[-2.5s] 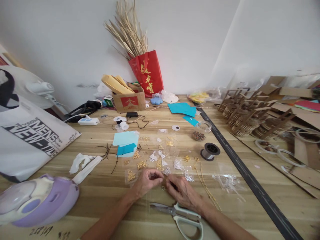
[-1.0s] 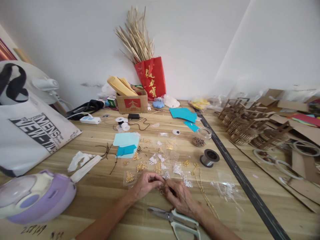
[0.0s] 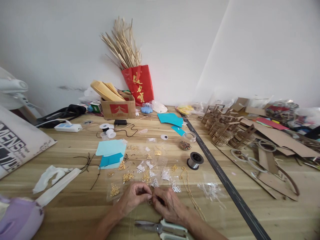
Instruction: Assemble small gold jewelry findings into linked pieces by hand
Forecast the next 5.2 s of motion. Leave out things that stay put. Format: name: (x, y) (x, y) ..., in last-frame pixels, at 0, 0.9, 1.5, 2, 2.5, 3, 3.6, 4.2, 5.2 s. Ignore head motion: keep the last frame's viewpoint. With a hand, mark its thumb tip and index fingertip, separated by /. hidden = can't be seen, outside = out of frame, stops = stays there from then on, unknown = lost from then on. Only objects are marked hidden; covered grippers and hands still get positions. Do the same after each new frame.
thin jewelry strand with small ring: (151, 198) (151, 194) (151, 194) (152, 193) (154, 194) (153, 193) (153, 194) (152, 193) (152, 191)
left hand: (153, 197)/(150, 199) (152, 193)/(150, 196) (151, 192)/(150, 194) (152, 196)/(154, 188) (156, 201)/(155, 192) (155, 193)/(153, 197) (157, 195)/(152, 200) (154, 190)/(150, 196) (154, 190)/(150, 195)
right hand: (154, 200)/(154, 205) (156, 193)/(154, 203) (153, 198)/(154, 204) (156, 191)/(155, 198) (158, 191)/(155, 196) (156, 191)/(154, 195) (155, 192)/(153, 197) (154, 193)/(153, 196) (155, 196)/(153, 197)

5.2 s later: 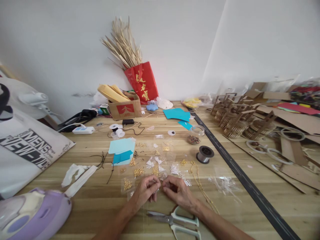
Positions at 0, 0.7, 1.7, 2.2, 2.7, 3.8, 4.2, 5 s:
left hand: (163, 183)/(159, 188) (163, 186)/(160, 190) (159, 182)/(158, 181) (155, 179)/(153, 178) (152, 181)/(150, 178) stops
right hand: (164, 189)/(163, 190) (165, 182)/(162, 180) (166, 182)/(164, 186) (165, 186)/(164, 192) (166, 184)/(165, 190) (166, 185)/(166, 191) (165, 188)/(163, 194) (163, 196)/(166, 201)

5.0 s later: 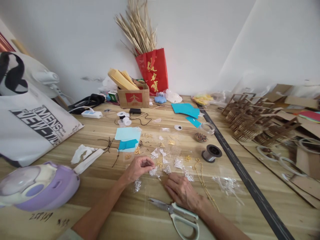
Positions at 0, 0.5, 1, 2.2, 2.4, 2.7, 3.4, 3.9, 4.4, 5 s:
right hand: (166, 186)/(168, 191) (166, 184)/(166, 190) (167, 182)/(165, 187) (169, 178)/(169, 183) (168, 179)/(169, 184) (166, 181)/(168, 186) (167, 178)/(168, 182) (167, 177)/(169, 183) (167, 178)/(169, 183) (165, 183)/(168, 188)

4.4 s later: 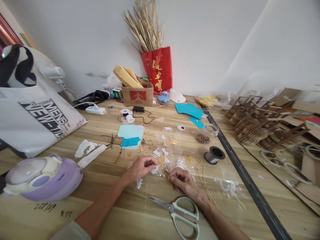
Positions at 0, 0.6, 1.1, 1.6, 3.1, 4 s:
left hand: (156, 167)/(157, 167) (157, 168)/(157, 167) (154, 175)/(156, 176) (150, 180)/(154, 184) (169, 183)/(166, 183) (171, 185)/(166, 184)
right hand: (169, 177)/(171, 182) (167, 182)/(169, 187) (169, 181)/(171, 187) (171, 182)/(170, 187) (170, 178)/(171, 182) (177, 170)/(175, 170)

